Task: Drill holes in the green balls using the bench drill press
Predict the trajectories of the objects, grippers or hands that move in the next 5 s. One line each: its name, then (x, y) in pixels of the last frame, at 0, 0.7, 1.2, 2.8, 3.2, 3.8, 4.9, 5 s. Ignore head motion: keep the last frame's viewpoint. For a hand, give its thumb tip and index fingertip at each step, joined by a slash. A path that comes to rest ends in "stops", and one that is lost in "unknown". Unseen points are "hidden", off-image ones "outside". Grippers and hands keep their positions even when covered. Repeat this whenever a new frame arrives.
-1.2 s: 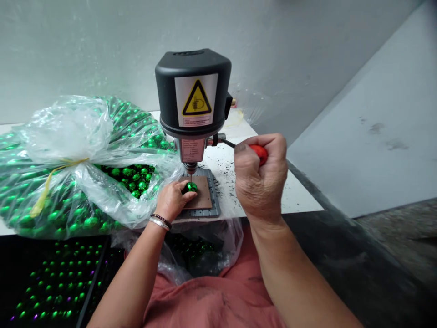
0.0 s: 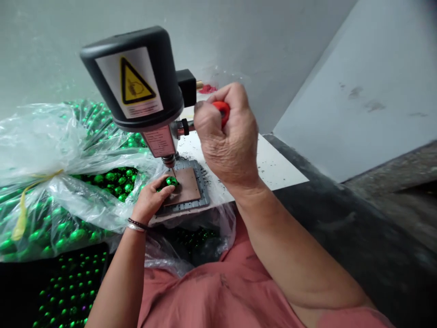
drill press feed lever with red knob: (221, 112) (221, 112) (222, 124) (220, 105) (220, 107) (218, 85) (221, 130) (221, 130)
shiny green ball: hidden hidden hidden (155, 192) (168, 186) (173, 182) (178, 182) (178, 183)
left hand: (173, 187)/(172, 177) (178, 184)/(178, 175) (181, 184)/(179, 176) (144, 168)/(160, 181) (171, 191)/(169, 178) (173, 182)/(175, 176) (181, 186)/(177, 177) (182, 186)/(176, 178)
right hand: (198, 101)/(212, 115) (197, 102)/(214, 113) (201, 117)/(210, 127) (197, 91)/(207, 110) (198, 94)/(206, 109) (190, 70)/(208, 96) (200, 123)/(207, 129) (201, 125)/(208, 129)

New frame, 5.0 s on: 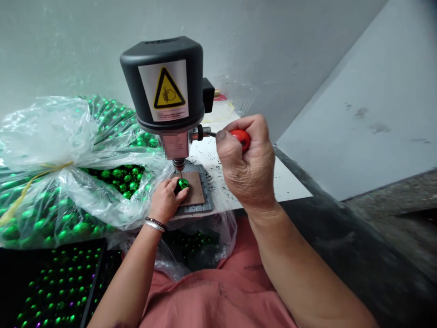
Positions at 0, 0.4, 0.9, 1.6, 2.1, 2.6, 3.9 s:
drill press feed lever with red knob: (240, 139) (239, 140) (233, 161) (236, 100) (237, 108) (237, 113) (241, 109)
shiny green ball: (183, 185) (183, 185) (183, 186) (183, 210) hidden hidden hidden
shiny green ball: hidden hidden hidden hidden hidden (130, 169) (181, 184)
left hand: (187, 188)/(181, 180) (187, 188)/(182, 183) (187, 188)/(182, 183) (185, 218)/(184, 196) (141, 181)/(147, 173) (133, 169)/(131, 160) (185, 190)/(181, 177)
right hand: (221, 133)/(226, 138) (220, 136)/(226, 140) (219, 153)/(222, 155) (214, 83)/(219, 102) (214, 97)/(219, 112) (217, 103)/(222, 114) (224, 93)/(224, 109)

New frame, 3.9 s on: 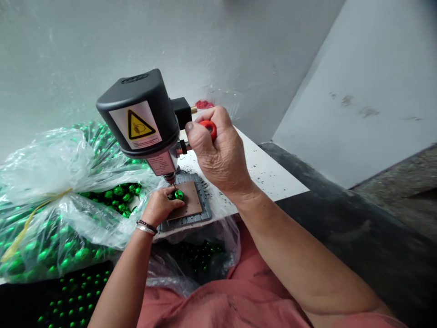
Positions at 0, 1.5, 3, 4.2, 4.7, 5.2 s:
drill press feed lever with red knob: (208, 129) (213, 167) (208, 136) (207, 116) (204, 108) (199, 95)
shiny green ball: hidden hidden (172, 206) (175, 196) (176, 196) (179, 196)
left hand: (182, 201)/(178, 190) (183, 202)/(179, 192) (175, 210)/(173, 198) (177, 198)/(178, 193) stops
right hand: (189, 121)/(195, 130) (198, 167)/(202, 166) (189, 128)/(198, 136) (182, 104)/(200, 122) (185, 99)/(200, 116) (183, 83)/(194, 106)

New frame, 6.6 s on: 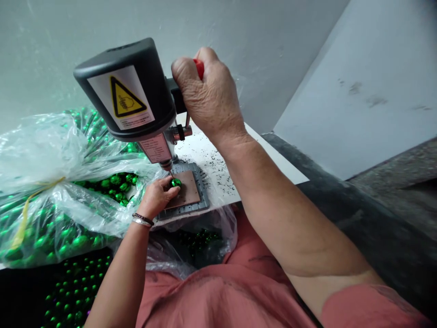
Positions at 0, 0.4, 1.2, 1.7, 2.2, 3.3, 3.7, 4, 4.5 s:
drill press feed lever with red knob: (198, 68) (210, 124) (213, 161) (207, 113) (204, 95) (206, 106) stops
shiny green ball: hidden hidden hidden hidden hidden (154, 196) (162, 190) (171, 190) (173, 188)
shiny green ball: hidden hidden hidden hidden hidden (153, 218) (155, 202) (162, 195) (163, 192)
left hand: (178, 188)/(176, 179) (181, 189)/(178, 179) (180, 189)/(177, 179) (178, 189)/(177, 183) (129, 185)/(136, 180) (153, 203)/(151, 189) (167, 196)/(164, 184) (172, 195)/(167, 185) (175, 191)/(172, 185)
right hand: (177, 49)/(194, 80) (189, 116)/(200, 126) (197, 157)/(202, 152) (190, 114)/(197, 126) (179, 82)/(193, 100) (183, 94)/(195, 109) (184, 96)/(196, 109) (185, 95)/(197, 111) (188, 93)/(197, 111)

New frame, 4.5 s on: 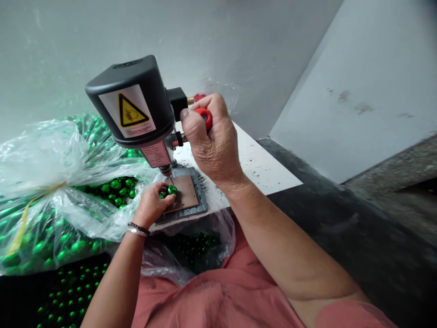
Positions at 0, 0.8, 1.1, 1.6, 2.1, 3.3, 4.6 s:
drill press feed lever with red knob: (203, 118) (205, 119) (207, 139) (207, 160) (211, 167) (205, 124) (204, 117)
shiny green ball: (163, 195) hidden hidden hidden hidden (161, 196) (173, 189)
left hand: (174, 195)/(171, 188) (177, 192)/(175, 184) (178, 193)/(176, 184) (177, 194)/(176, 186) (177, 194)/(176, 186) (163, 198)/(165, 189) (178, 193)/(173, 184)
right hand: (186, 106)/(194, 120) (185, 112)/(194, 123) (189, 137)/(198, 142) (195, 156)/(197, 159) (197, 163)/(200, 162) (184, 115)/(192, 123) (183, 106)/(194, 120)

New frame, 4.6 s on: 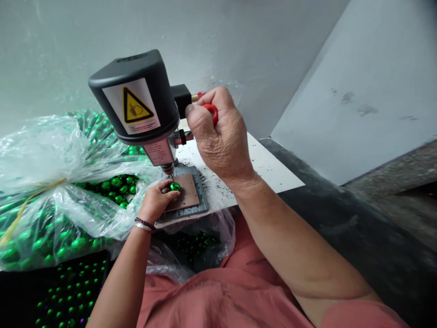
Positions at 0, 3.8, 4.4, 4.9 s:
shiny green ball: hidden (156, 193) (172, 188) (176, 187)
left hand: (179, 192)/(174, 182) (157, 193)/(158, 188) (172, 191)/(173, 183) (179, 190)/(175, 182)
right hand: (189, 102)/(199, 117) (199, 115)/(204, 119) (192, 112)/(196, 121) (192, 113)/(196, 122)

